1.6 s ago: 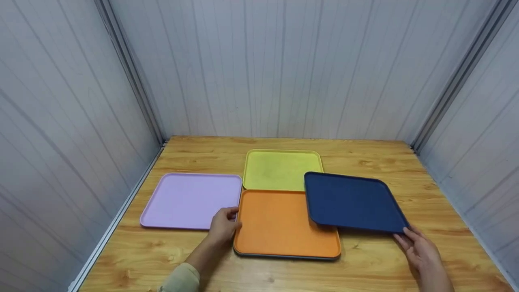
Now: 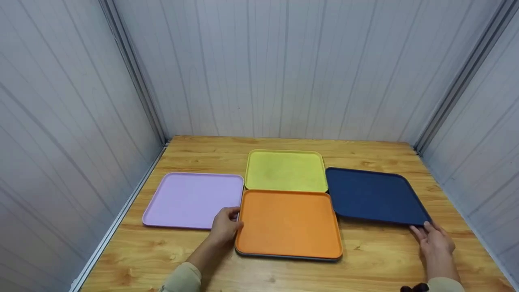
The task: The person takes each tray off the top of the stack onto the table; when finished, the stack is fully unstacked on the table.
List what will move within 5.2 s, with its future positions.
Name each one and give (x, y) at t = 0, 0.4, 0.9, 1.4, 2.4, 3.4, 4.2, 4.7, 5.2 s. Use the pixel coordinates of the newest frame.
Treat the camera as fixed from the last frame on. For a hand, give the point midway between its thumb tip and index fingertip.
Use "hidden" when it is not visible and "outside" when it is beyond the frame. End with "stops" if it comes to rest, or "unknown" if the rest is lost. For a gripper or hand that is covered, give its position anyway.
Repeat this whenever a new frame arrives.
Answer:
orange tray: (288, 222) (288, 222) (288, 222) (288, 222) (288, 222) (288, 222) (289, 222) (290, 222) (298, 223)
right hand: (425, 219) (427, 219) (425, 217) (416, 221) (362, 219) (334, 220) (333, 223) (335, 223) (343, 222)

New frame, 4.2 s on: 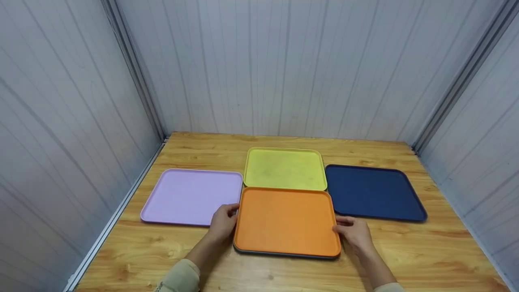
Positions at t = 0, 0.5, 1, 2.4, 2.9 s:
orange tray: (287, 220) (289, 220) (297, 221) (315, 222) (338, 224)
right hand: (331, 222) (333, 221) (341, 220) (368, 241) (393, 243)

